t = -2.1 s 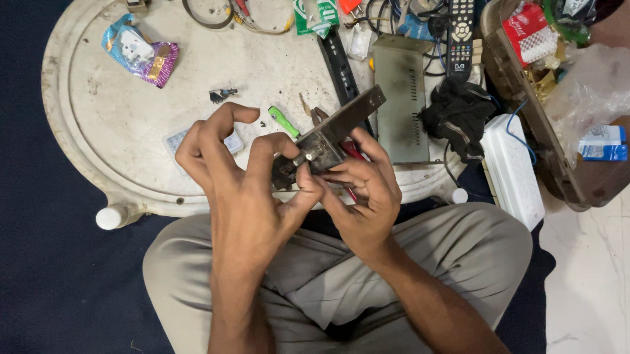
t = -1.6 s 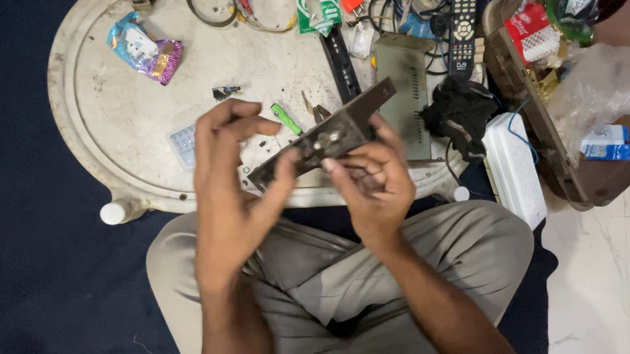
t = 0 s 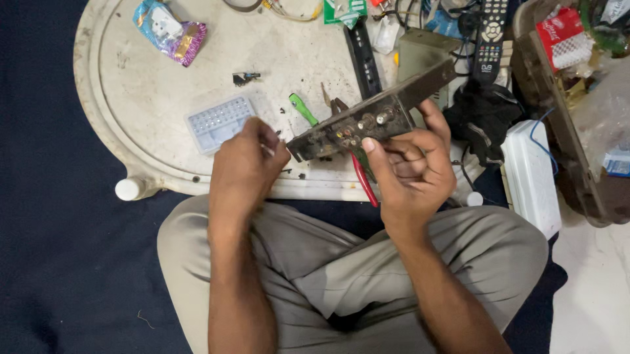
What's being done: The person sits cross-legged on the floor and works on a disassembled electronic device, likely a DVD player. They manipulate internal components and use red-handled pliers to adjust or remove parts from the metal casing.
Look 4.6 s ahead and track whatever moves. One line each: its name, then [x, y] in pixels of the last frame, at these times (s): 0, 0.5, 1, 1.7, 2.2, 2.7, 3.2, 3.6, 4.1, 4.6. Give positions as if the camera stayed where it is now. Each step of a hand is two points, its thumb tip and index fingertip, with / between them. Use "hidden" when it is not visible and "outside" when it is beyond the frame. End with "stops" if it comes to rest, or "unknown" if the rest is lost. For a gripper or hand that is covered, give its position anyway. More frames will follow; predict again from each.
dark metal chassis with circuit board: [376, 118] [376, 116] [364, 120] [365, 116] [363, 117] [368, 122] [367, 120] [370, 123] [369, 120] [365, 118]
left hand: [283, 146]/[270, 142] [332, 142]/[336, 126] [338, 139]/[335, 121] [354, 142]/[339, 117] [349, 145]/[337, 124] [336, 146]/[323, 121] [275, 139]/[272, 131] [251, 157]/[251, 154] [305, 133]/[299, 126] [328, 135]/[331, 119]
right hand: [372, 145]/[390, 138] [361, 150]/[379, 140] [351, 159]/[367, 142] [353, 160]/[366, 143] [351, 160]/[365, 143] [358, 156]/[375, 142] [357, 152]/[375, 143] [361, 151]/[383, 140] [355, 153]/[374, 143] [352, 154]/[370, 140]

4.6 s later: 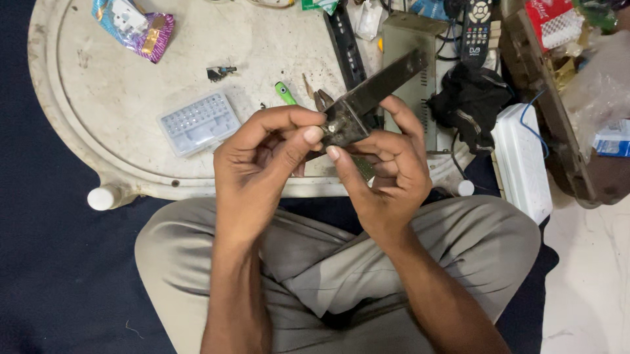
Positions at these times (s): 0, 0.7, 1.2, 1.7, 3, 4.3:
left hand: [311, 136]/[313, 117] [321, 140]/[318, 115] [330, 145]/[324, 121] [337, 142]/[327, 118] [335, 141]/[314, 119] [334, 140]/[309, 120]

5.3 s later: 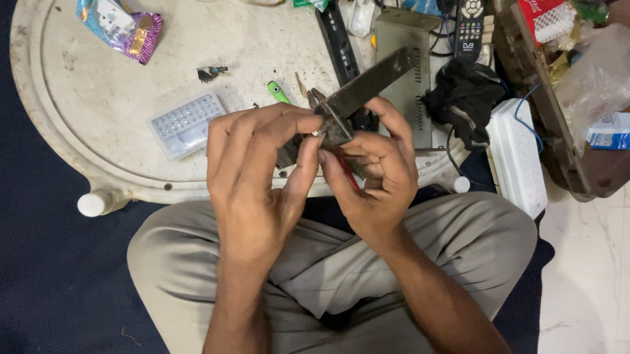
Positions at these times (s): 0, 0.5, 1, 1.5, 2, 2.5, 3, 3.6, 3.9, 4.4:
left hand: [317, 139]/[307, 119] [326, 138]/[306, 115] [326, 139]/[304, 115] [327, 140]/[299, 119] [324, 151]/[294, 123] [324, 139]/[300, 122] [322, 142]/[300, 122] stops

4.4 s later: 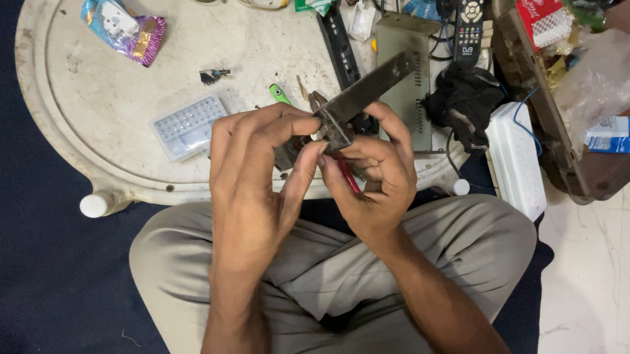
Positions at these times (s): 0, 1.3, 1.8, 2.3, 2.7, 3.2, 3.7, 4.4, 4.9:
small metal nut: [319, 135] [318, 135] [317, 135] [314, 139] [315, 139] [310, 141] stops
left hand: [321, 146]/[303, 126] [319, 146]/[304, 119] [321, 149]/[298, 124] [318, 148]/[297, 129] [323, 157]/[293, 127] stops
right hand: [329, 160]/[345, 141] [326, 159]/[341, 141] [327, 159]/[341, 143] [324, 162]/[355, 130] [324, 164]/[355, 133] [320, 163]/[351, 137] stops

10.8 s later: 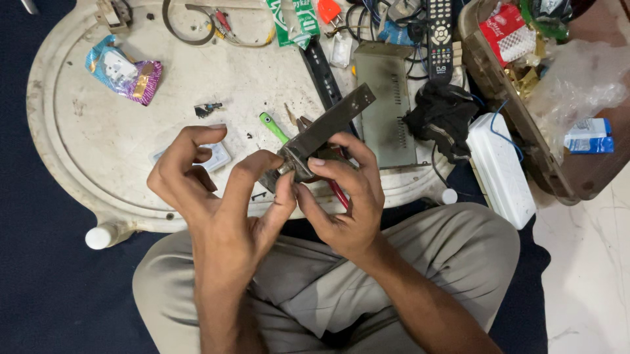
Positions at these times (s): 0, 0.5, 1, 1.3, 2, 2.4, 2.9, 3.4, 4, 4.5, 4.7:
small metal nut: [285, 167] [286, 167] [282, 169] [280, 170] [278, 170] [279, 169] [278, 169] [278, 179] [280, 171] stops
left hand: [291, 179]/[272, 165] [295, 172]/[275, 157] [290, 189]/[281, 175] [283, 182]/[255, 154] [289, 183]/[260, 164] [290, 181]/[262, 163] [286, 184]/[258, 167] [285, 188]/[268, 169] [290, 182]/[266, 166] [286, 184]/[273, 172] [287, 185]/[258, 168]
right hand: [300, 186]/[320, 162] [298, 187]/[320, 161] [298, 186]/[318, 162] [296, 188]/[315, 164] [294, 189]/[314, 162] [294, 188]/[313, 164] stops

